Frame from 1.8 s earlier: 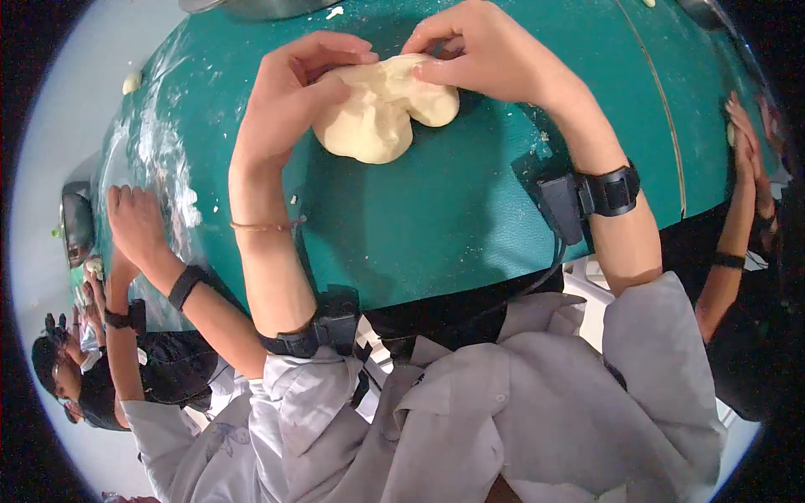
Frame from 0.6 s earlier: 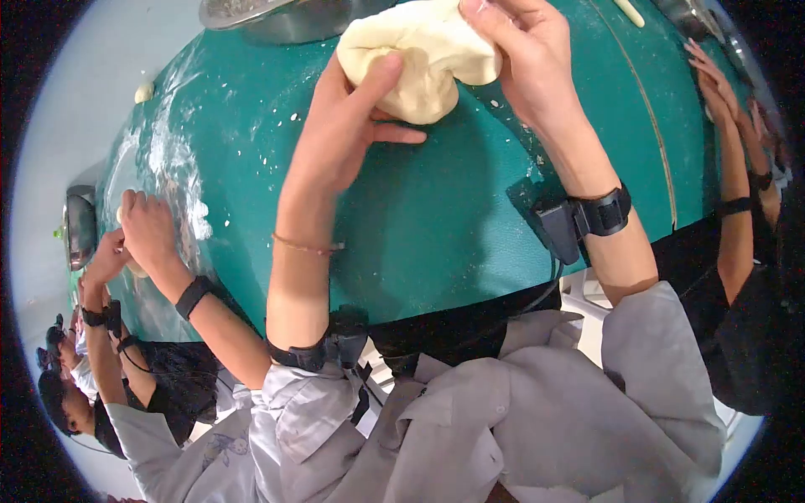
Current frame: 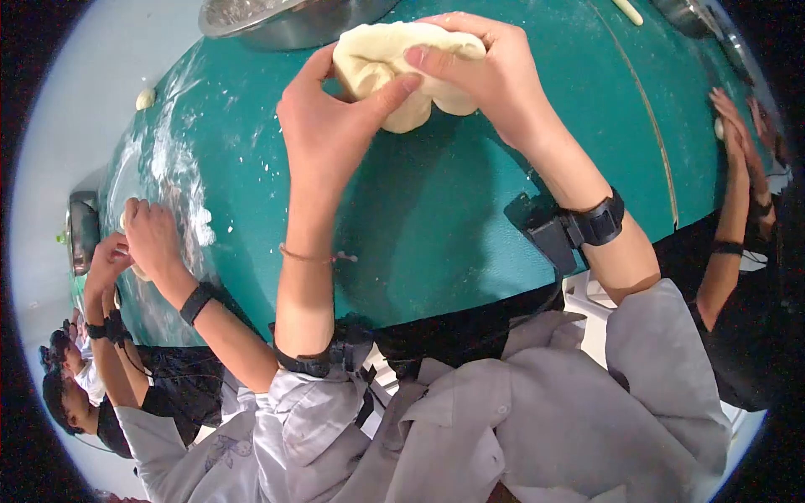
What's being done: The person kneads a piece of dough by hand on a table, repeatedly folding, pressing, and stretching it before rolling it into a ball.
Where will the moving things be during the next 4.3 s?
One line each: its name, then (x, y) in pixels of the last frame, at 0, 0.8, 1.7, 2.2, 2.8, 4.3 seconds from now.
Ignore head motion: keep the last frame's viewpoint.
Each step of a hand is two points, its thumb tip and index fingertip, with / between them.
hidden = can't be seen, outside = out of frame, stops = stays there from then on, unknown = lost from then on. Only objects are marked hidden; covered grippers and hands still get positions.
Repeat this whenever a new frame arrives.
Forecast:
large pale yellow dough: (405, 68) (419, 68) (400, 72) (432, 115) (423, 67) (379, 77)
left hand: (406, 76)/(364, 47) (379, 66)/(367, 45) (406, 81)/(369, 50) (420, 120)/(421, 89) (370, 73)/(397, 62) (334, 56)/(340, 61)
right hand: (408, 55)/(412, 34) (442, 18)/(435, 21) (419, 69)/(418, 26) (413, 96)/(423, 87) (436, 25)/(407, 39) (389, 49)/(406, 52)

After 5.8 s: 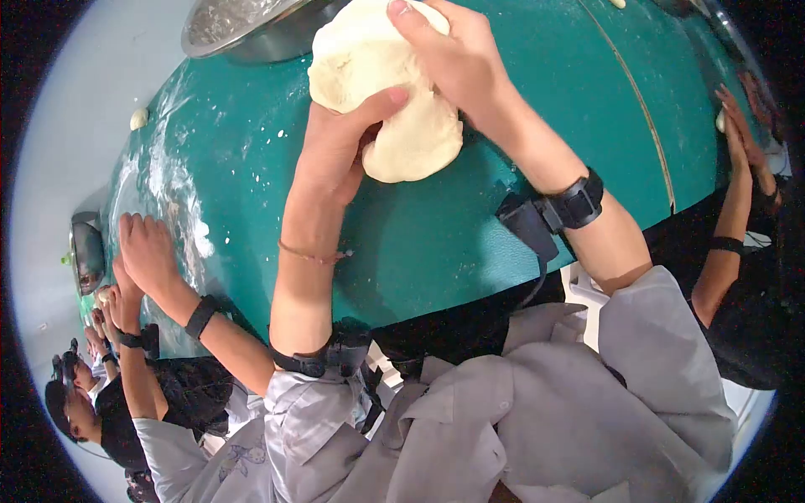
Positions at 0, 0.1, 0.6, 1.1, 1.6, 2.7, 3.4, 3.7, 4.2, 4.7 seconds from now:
large pale yellow dough: (384, 88) (385, 93) (407, 90) (418, 89) (373, 74) (427, 103) (365, 65) (372, 53) (458, 72) (418, 53)
left hand: (398, 88)/(385, 52) (400, 94)/(384, 56) (404, 110)/(408, 104) (394, 122)/(411, 104) (294, 60)/(349, 49) (433, 92)/(415, 94) (234, 68)/(245, 68) (220, 76)/(280, 58) (326, 107)/(453, 73) (409, 110)/(423, 69)
right hand: (393, 2)/(391, 34) (393, 7)/(388, 39) outside/(415, 33) outside/(444, 21) outside outside/(443, 12) outside outside outside outside

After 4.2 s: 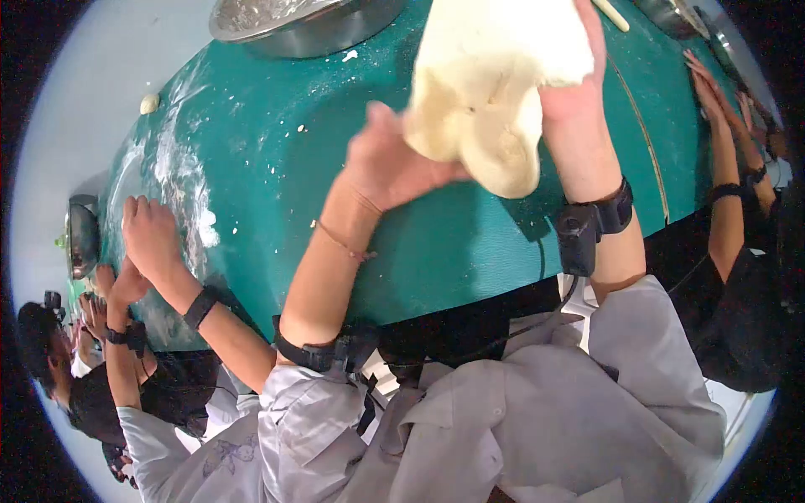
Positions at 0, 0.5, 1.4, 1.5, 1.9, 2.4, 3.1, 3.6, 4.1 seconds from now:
large pale yellow dough: (491, 82) (447, 63) (354, 59) (379, 60) (400, 102) (430, 100) (480, 75) (430, 73) (462, 82)
left hand: (373, 98)/(480, 84) (443, 111)/(452, 77) (358, 69)/(363, 42) (383, 69)/(373, 38) (398, 66)/(348, 51) (419, 64)/(393, 83) (462, 98)/(471, 78) (444, 102)/(385, 49) (454, 117)/(427, 40)
right hand: outside outside (402, 52)/(424, 16) (416, 33)/(414, 30) (384, 73)/(418, 53) (434, 19)/(440, 34) outside/(512, 1) outside/(470, 18) outside/(512, 13)

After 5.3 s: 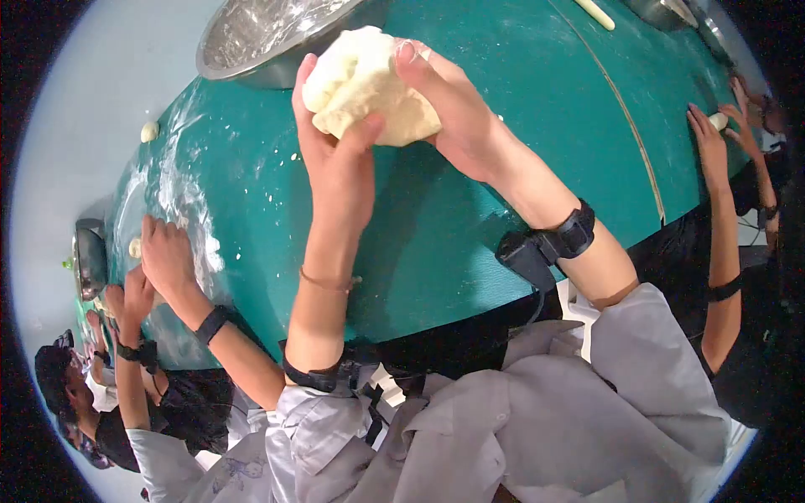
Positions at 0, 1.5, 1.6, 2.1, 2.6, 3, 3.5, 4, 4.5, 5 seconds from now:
large pale yellow dough: (371, 88) (370, 89) (388, 88) (427, 104) (475, 108) (499, 126) (483, 123) (402, 88) (404, 101) (395, 108)
left hand: (373, 107)/(313, 58) (376, 102)/(311, 80) (402, 114)/(307, 66) (449, 128)/(413, 91) (475, 163)/(478, 116) (482, 192)/(519, 176) (447, 196)/(471, 186) (341, 111)/(346, 81) (291, 98)/(357, 84) (433, 138)/(367, 68)
right hand: (388, 55)/(379, 43) outside/(383, 36) (417, 16)/(393, 36) (414, 35)/(420, 48) (475, 15)/(467, 34) (500, 10)/(487, 33) (526, 9)/(511, 19) outside/(489, 6) (332, 178)/(328, 138) (387, 46)/(388, 66)

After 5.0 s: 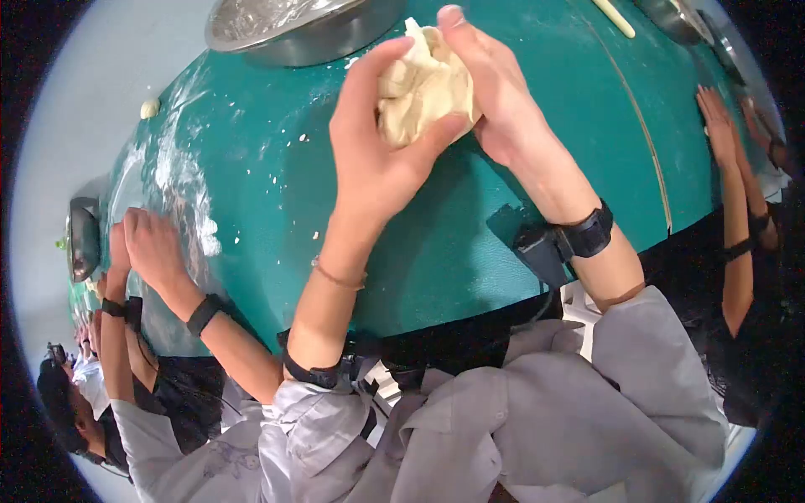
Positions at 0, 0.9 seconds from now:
large pale yellow dough: (425, 91) (472, 163)
left hand: (462, 126)/(400, 45) (447, 189)/(501, 159)
right hand: (426, 23)/(419, 47) (433, 94)/(451, 92)

